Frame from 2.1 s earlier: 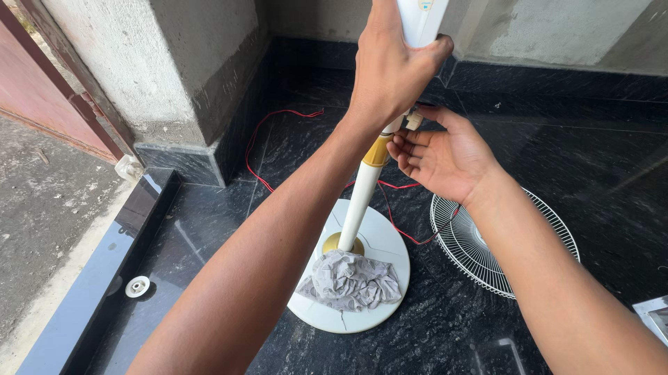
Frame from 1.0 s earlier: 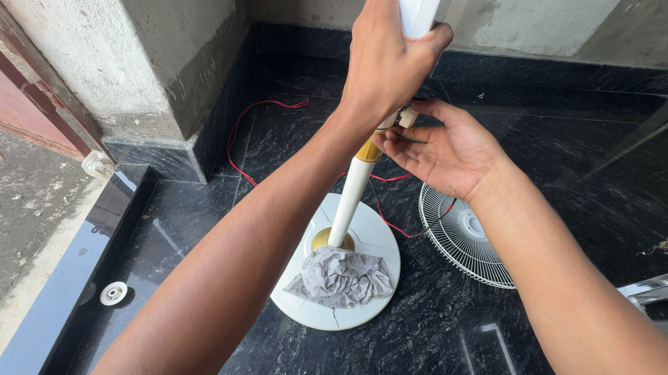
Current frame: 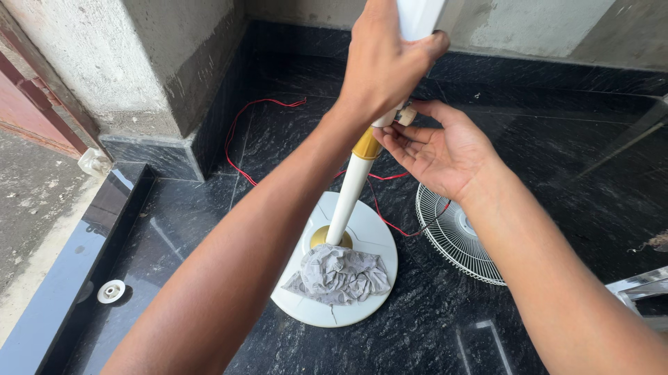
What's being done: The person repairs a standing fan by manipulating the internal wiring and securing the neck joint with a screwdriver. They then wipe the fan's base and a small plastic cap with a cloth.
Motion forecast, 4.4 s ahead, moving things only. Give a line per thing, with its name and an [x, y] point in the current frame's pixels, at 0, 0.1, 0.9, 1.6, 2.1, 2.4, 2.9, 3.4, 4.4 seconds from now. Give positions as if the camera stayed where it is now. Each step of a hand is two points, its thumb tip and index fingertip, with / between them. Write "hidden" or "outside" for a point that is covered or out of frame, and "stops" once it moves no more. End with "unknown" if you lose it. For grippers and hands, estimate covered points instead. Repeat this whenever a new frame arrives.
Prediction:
white standing fan: [367, 146] [364, 142] [369, 142] [371, 144] [365, 141] [373, 144] [378, 117] [381, 120] [365, 141]
left hand: [439, 38]/outside [434, 41]/[407, 5] [438, 41]/[414, 15] [435, 41]/outside [449, 40]/outside [403, 124]/[384, 73] [395, 127]/[390, 98] [402, 125]/[386, 109] [395, 83]/[402, 48]
right hand: [420, 100]/[396, 113] [419, 103]/[395, 116] [410, 117]/[403, 110] [410, 113]/[405, 109] [412, 103]/[401, 117] [410, 111]/[401, 115] [424, 33]/outside outside [397, 59]/[407, 17]

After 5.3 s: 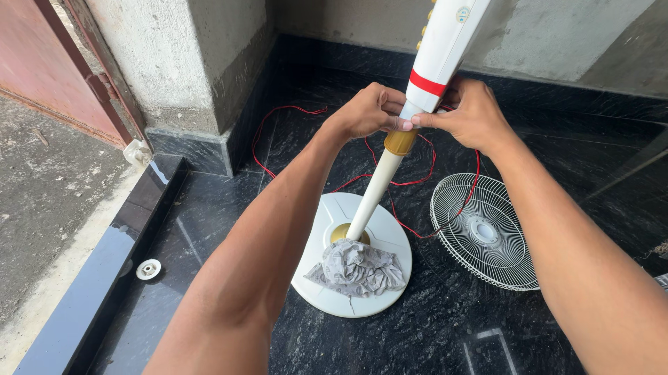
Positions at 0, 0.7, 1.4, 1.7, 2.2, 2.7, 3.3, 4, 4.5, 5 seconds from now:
white standing fan: [400, 141] [411, 123] [408, 119] [407, 120] [411, 118] [412, 123] [409, 122] [413, 120] [412, 122] [407, 121]
left hand: [410, 129]/[415, 107] [431, 136]/[420, 122] [419, 143]/[419, 129] [419, 142]/[419, 127] [423, 144]/[420, 131] [424, 146]/[419, 133] [425, 129]/[411, 120] [422, 132]/[408, 128] [422, 133]/[410, 126] [419, 132]/[412, 120]
right hand: [416, 124]/[428, 94] [436, 31]/outside [434, 16]/outside [435, 24]/outside [445, 12]/outside [453, 23]/outside [428, 28]/[447, 10] [437, 11]/outside [434, 9]/[466, 0] outside

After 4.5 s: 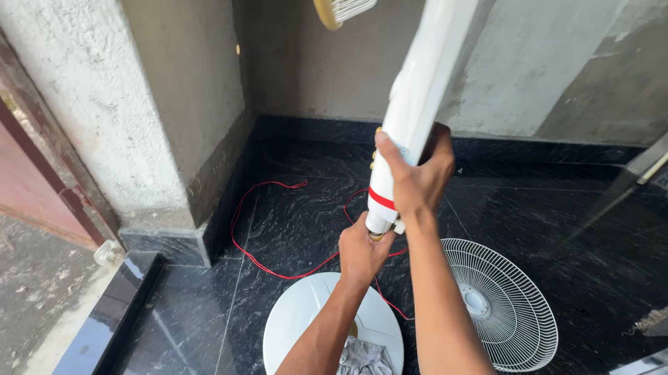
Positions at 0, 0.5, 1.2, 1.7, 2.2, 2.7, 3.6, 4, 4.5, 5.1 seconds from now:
white standing fan: [378, 227] [373, 226] [377, 225] [377, 224] [372, 232] [373, 247] [374, 239] [375, 238] [375, 235] [372, 241]
left hand: [391, 229]/[379, 220] [388, 229]/[380, 215] [390, 234]/[383, 217] [388, 233]/[383, 219] [376, 256]/[371, 213] [374, 242]/[372, 239] [381, 238]/[379, 238] [381, 237]/[377, 237] [379, 239]/[378, 236] [378, 231]/[362, 226]
right hand: [381, 139]/[411, 122] [376, 129]/[415, 119] [414, 185]/[449, 179] [383, 236]/[388, 227] [382, 233]/[388, 231] [384, 246]/[384, 230] [388, 242]/[381, 238] [391, 234]/[386, 233] [392, 231]/[388, 233] [387, 229]/[381, 222]

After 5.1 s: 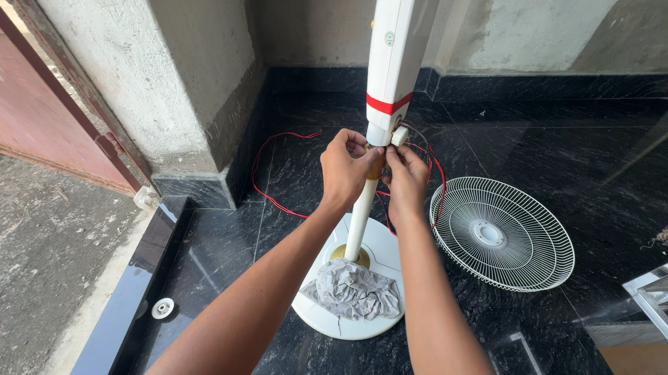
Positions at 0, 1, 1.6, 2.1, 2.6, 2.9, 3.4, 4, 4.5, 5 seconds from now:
white standing fan: [375, 162] [375, 164] [375, 162] [374, 158] [376, 148] [375, 146] [373, 162] stops
green and yellow screwdriver: [230, 322] [230, 322] [230, 322] [230, 322] [230, 322] [230, 322] [230, 322] [286, 268] [378, 183] [377, 180]
left hand: [380, 150]/[364, 147] [377, 150]/[367, 146] [378, 148]/[366, 145] [378, 152]/[367, 149] [377, 148]/[378, 151] [381, 155]/[387, 148] [275, 270]/[272, 257] [300, 289]/[290, 267] [378, 187]/[377, 185] [377, 189]/[381, 188]
right hand: [390, 151]/[384, 146] [385, 151]/[388, 148] [383, 150]/[387, 146] [386, 147]/[384, 143] [394, 148]/[386, 147] [401, 154]/[383, 149] [406, 152]/[392, 151] [406, 151]/[389, 150] [410, 148]/[390, 144] [401, 148]/[391, 141]

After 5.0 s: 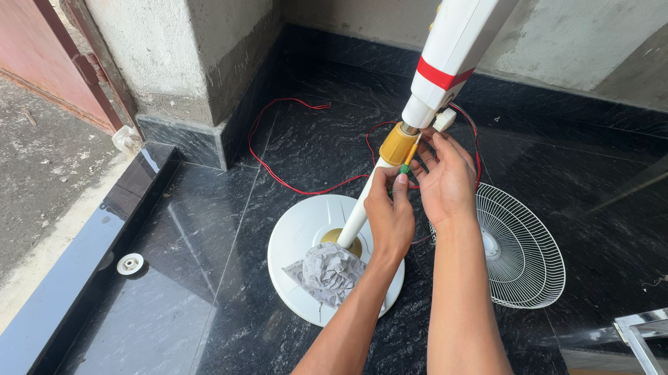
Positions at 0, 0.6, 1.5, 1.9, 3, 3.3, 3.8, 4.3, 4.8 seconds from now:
right hand: [440, 136]/[428, 126] [432, 131]/[425, 123] [434, 129]/[422, 129] [434, 130]/[421, 129] [426, 132]/[421, 129] [426, 135]/[422, 130] [440, 135]/[456, 117] [427, 137]/[441, 112] [425, 135]/[432, 121]

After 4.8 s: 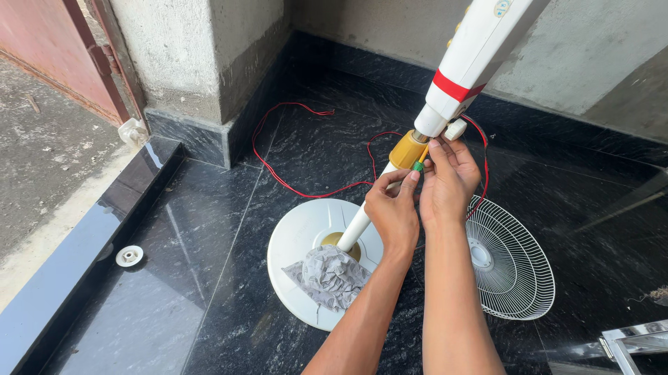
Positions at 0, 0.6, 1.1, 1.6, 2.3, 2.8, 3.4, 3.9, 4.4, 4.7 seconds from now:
white standing fan: [407, 151] [407, 151] [406, 154] [410, 153] [407, 153] [405, 151] [412, 152] [419, 153] [425, 152] [425, 152]
white plastic locking knob: [455, 129] [455, 132] [453, 131] [456, 131] [455, 135] [448, 134] [429, 171] [434, 168] [440, 165] [440, 169]
left hand: [414, 173]/[409, 174] [422, 180]/[408, 177] [420, 184]/[388, 144] [422, 185]/[396, 142] [422, 186]/[394, 141] [421, 181]/[392, 138] [424, 182]/[396, 141] [429, 182]/[400, 140] [425, 175]/[397, 164] [416, 176]/[407, 173]
right hand: [433, 144]/[440, 131] [448, 138]/[463, 124] [447, 137]/[463, 120] [451, 132]/[461, 121] [437, 143]/[459, 115] [441, 142]/[459, 120] [444, 161]/[425, 157] [428, 147]/[410, 135] [427, 149]/[419, 141] [421, 153]/[425, 150]

